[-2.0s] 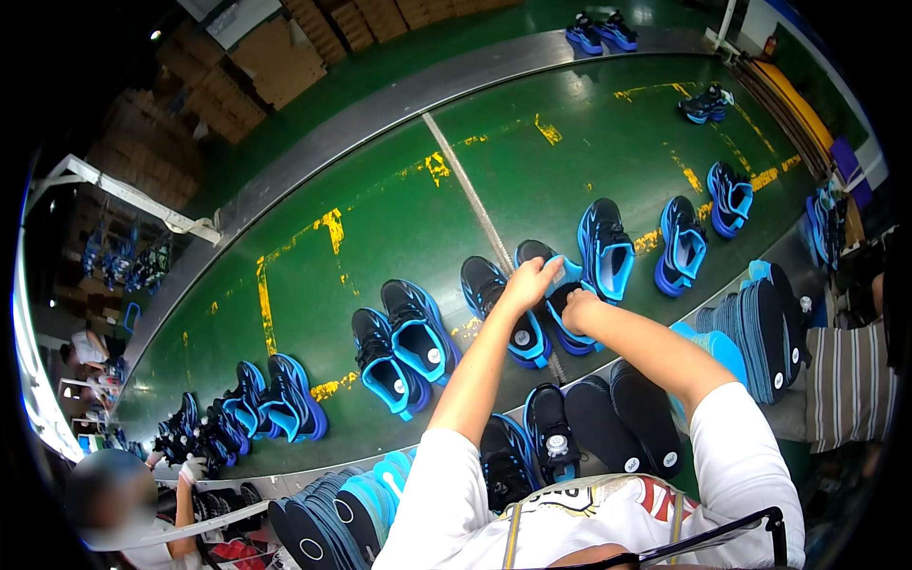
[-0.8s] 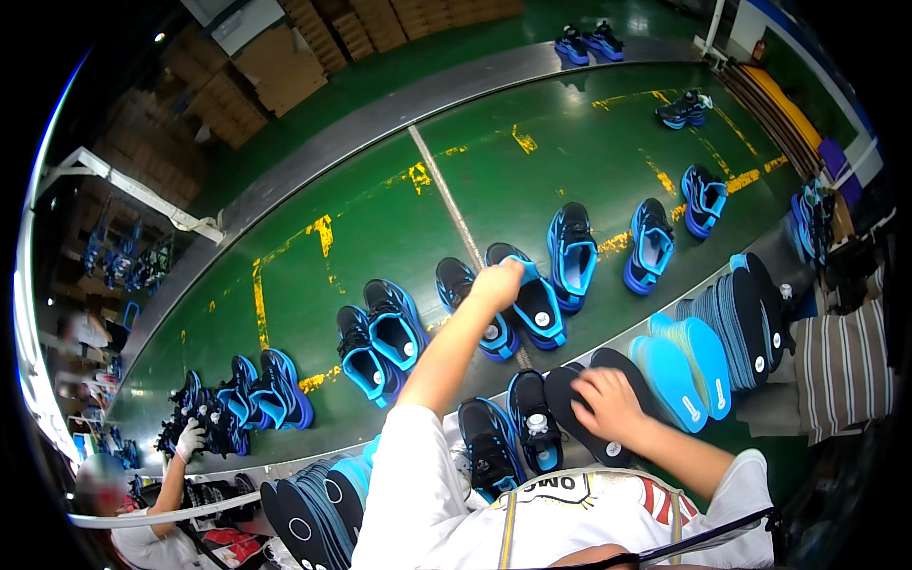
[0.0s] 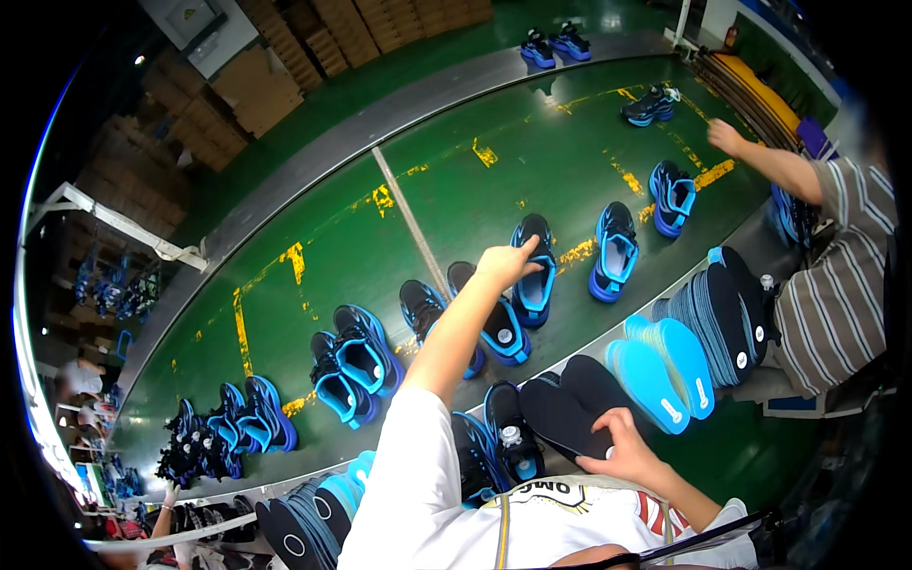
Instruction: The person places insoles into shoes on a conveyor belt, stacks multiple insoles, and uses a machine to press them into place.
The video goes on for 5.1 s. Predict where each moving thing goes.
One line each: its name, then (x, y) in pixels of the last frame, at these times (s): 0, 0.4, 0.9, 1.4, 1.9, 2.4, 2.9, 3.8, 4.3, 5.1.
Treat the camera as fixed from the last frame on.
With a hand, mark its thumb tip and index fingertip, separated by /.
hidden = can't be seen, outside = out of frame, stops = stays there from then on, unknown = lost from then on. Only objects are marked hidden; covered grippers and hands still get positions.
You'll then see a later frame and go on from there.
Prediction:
black and blue sneaker: (533, 271) (547, 277) (552, 278) (551, 277) (551, 276) (548, 277) (545, 280) (552, 264) stops
black insole with blue underside: (598, 402) (584, 278) (559, 277) stops
black insole with blue underside: hidden (620, 393) (620, 393) (620, 393) (620, 393) (620, 393) (620, 393) (649, 374) (690, 313) (627, 239)
left hand: (542, 271)/(534, 237) (552, 238)/(541, 245) (546, 236)/(538, 254) (547, 239)/(534, 260) (546, 240)/(533, 261) (546, 255)/(539, 242) (532, 265)/(526, 252) (507, 211)/(510, 219) (613, 252)/(617, 224) (610, 228)/(602, 232)
right hand: (584, 461)/(599, 432) (610, 312)/(614, 307) (561, 290)/(563, 286) (572, 296)/(571, 295) (563, 298)/(562, 295) (565, 312)/(568, 307) (575, 333)/(570, 302) (649, 423)/(665, 383) (699, 350)/(697, 350) (635, 255)/(636, 257)

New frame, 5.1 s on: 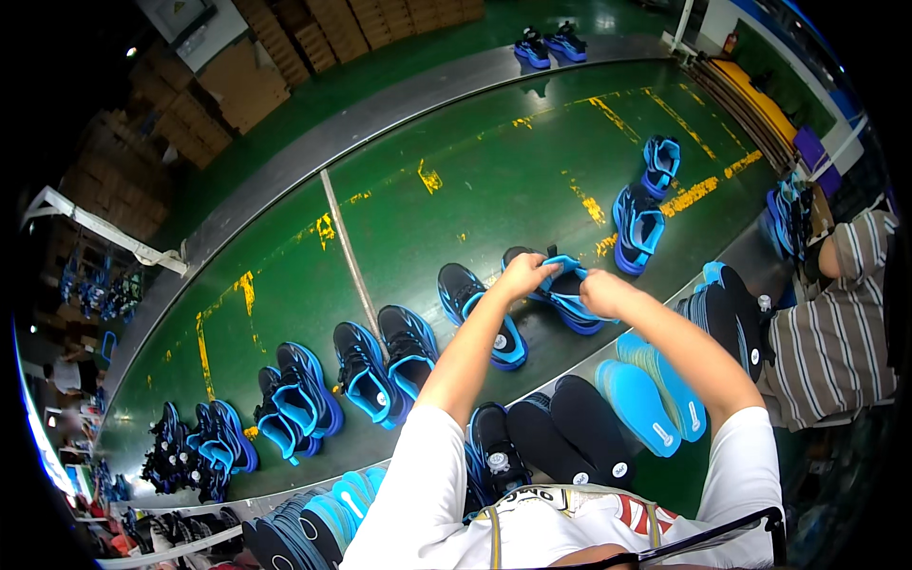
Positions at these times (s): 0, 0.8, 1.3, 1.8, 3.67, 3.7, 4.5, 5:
black and blue sneaker: (637, 231) (637, 231) (637, 231) (637, 231) (589, 260) stops
black insole with blue underside: (591, 430) (591, 430) (591, 430) (591, 430) (634, 344) (638, 323) (596, 261) (593, 263)
left hand: (556, 267)/(549, 270) (550, 255)/(546, 273) (549, 261)/(544, 274) (557, 281)/(547, 259) (600, 233)/(581, 228) (598, 230)/(581, 229) (591, 221)/(573, 236) (595, 224)/(576, 242)
right hand: (583, 298)/(586, 298) (573, 302)/(573, 300) (577, 311)/(574, 305) (565, 329)/(584, 326) (647, 384)/(656, 346) (651, 363)/(660, 326) (596, 271)/(603, 260) (597, 273)/(595, 274)

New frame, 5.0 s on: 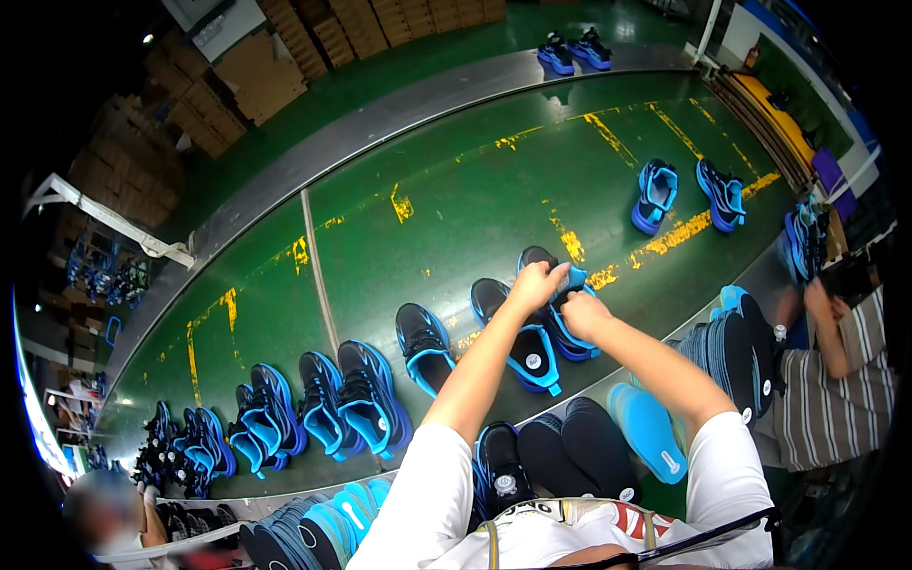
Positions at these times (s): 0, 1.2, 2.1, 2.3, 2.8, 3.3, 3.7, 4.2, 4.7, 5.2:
black and blue sneaker: (654, 197) (654, 197) (627, 258) (629, 260) (629, 260) (629, 260) (629, 260) (620, 278) (615, 284) (617, 286)
black insole with blue underside: (600, 450) (600, 450) (600, 450) (600, 450) (600, 450) (600, 450) (621, 430) (663, 329) (610, 290) (615, 298)
left hand: (569, 266)/(548, 282) (557, 298)/(550, 272) (549, 288)/(547, 283) (559, 293)/(555, 291) (547, 295)/(545, 291) (543, 234)/(549, 243) (628, 245)/(614, 235) (624, 250)/(607, 250) (617, 257)/(599, 264) (622, 257)/(602, 267)
right hand: (570, 316)/(570, 316) (565, 356)/(568, 344) (628, 307)/(624, 289) (616, 371)/(601, 350) (606, 369)/(594, 345) (631, 457)/(644, 417) (651, 474)/(666, 437) (687, 312)/(682, 320) (624, 307)/(633, 301) (621, 296)/(620, 294)

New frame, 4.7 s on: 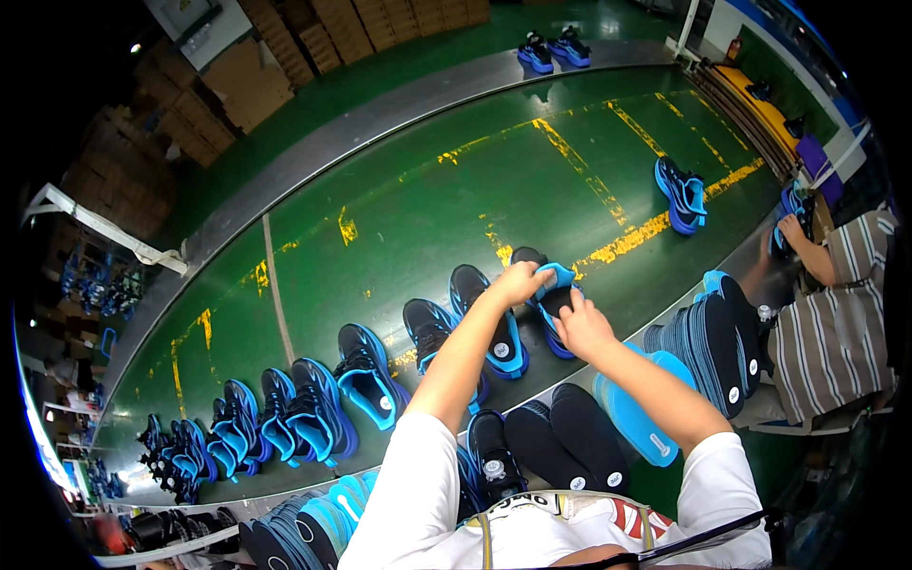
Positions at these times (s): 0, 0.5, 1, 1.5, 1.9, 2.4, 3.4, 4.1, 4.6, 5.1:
black and blue sneaker: (681, 197) (681, 197) (681, 197) (681, 197) (681, 197) (681, 197) (699, 143) (645, 195) (582, 260) (582, 260)
black and blue sneaker: hidden hidden hidden (718, 176) (718, 176) (718, 176) (718, 176) (684, 188) (615, 241) (615, 241)
left hand: (552, 272)/(536, 280) (556, 273)/(538, 282) (551, 272)/(536, 283) (546, 278)/(539, 265) (547, 291)/(536, 272) (523, 300)/(523, 294) (523, 307)/(523, 302) (443, 328)/(450, 339) (417, 329)/(419, 343) (556, 255)/(550, 256)
right hand: (560, 324)/(572, 317) (561, 311)/(562, 309) (580, 332)/(573, 323) (560, 342)/(568, 336) (568, 338)/(563, 324) (702, 231)/(704, 209) (712, 157)/(718, 154) (657, 220)/(664, 212) (612, 305)/(605, 279) (620, 457)/(629, 423)

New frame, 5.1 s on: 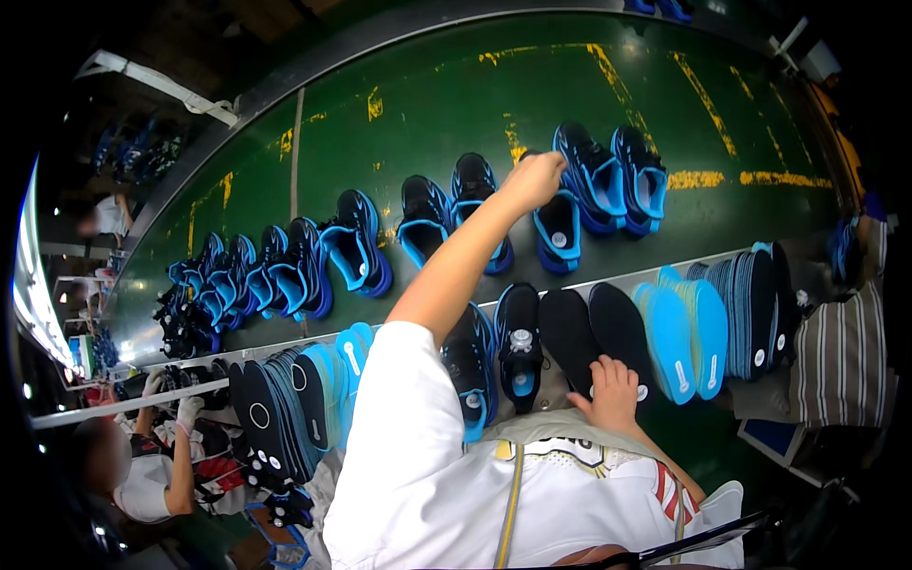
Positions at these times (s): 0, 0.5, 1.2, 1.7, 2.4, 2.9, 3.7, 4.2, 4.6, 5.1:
black and blue sneaker: (590, 178) (590, 176) (597, 196) (591, 196) (595, 194) (601, 194) (590, 196) stops
black insole with blue underside: (620, 341) (634, 316) (631, 206) (603, 203) (602, 200) (605, 202) (606, 199) (620, 205) stops
black insole with blue underside: hidden (638, 353) (638, 353) (638, 353) (638, 353) (638, 353) (638, 353) (638, 353) (652, 327) (687, 309)
left hand: (563, 163)/(559, 164) (595, 208)/(591, 165) (612, 157)/(595, 164) (613, 168)/(592, 157) (613, 159)/(591, 165) (602, 156)/(582, 149) (594, 188)/(582, 168) (577, 183)/(576, 174) (592, 165)/(587, 166) (634, 153)/(622, 146)
right hand: (574, 398)/(594, 365) (651, 347)/(676, 305) (662, 215)/(664, 214) (612, 208)/(616, 209) (605, 215)/(603, 215) (601, 225)/(601, 226) (578, 234)/(589, 239) (661, 341)/(667, 317) (662, 373)/(681, 351) (706, 346)/(712, 336)

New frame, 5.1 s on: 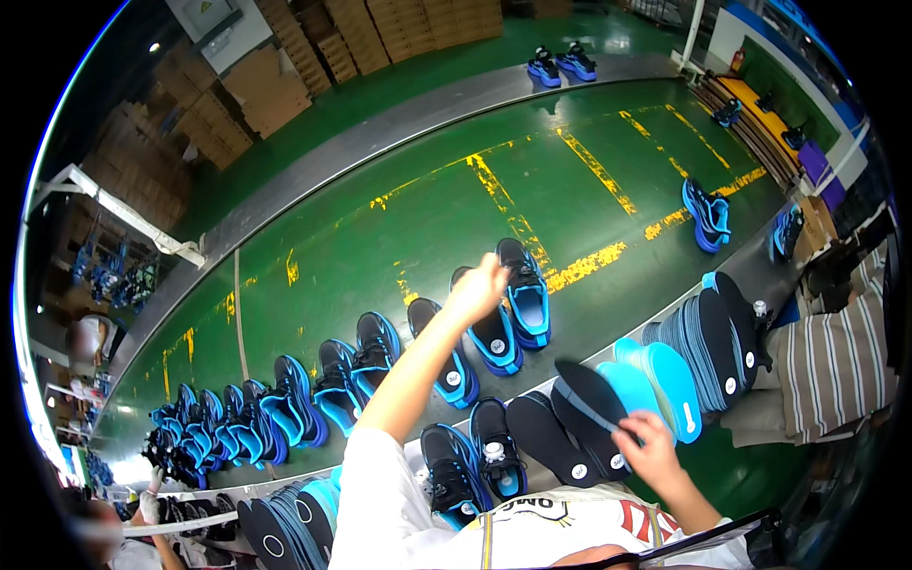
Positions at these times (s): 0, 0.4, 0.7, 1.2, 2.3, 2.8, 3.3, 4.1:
black insole with blue underside: (598, 402) (589, 307) (547, 294) (544, 300) (559, 294) (543, 305) (537, 300) (533, 295)
left hand: (504, 272)/(493, 268) (531, 267)/(515, 272) (533, 262)/(517, 279) (529, 265)/(516, 281) (533, 268)/(526, 251) (527, 287)/(524, 287) (467, 294)/(472, 298) (446, 467)/(431, 468)
right hand: (618, 437)/(625, 425) (598, 301)/(598, 307) (563, 308)/(568, 312) (557, 321)/(563, 315) (564, 302)/(561, 299) (550, 342)/(547, 322) (545, 337)/(536, 314) (513, 352)/(493, 341)

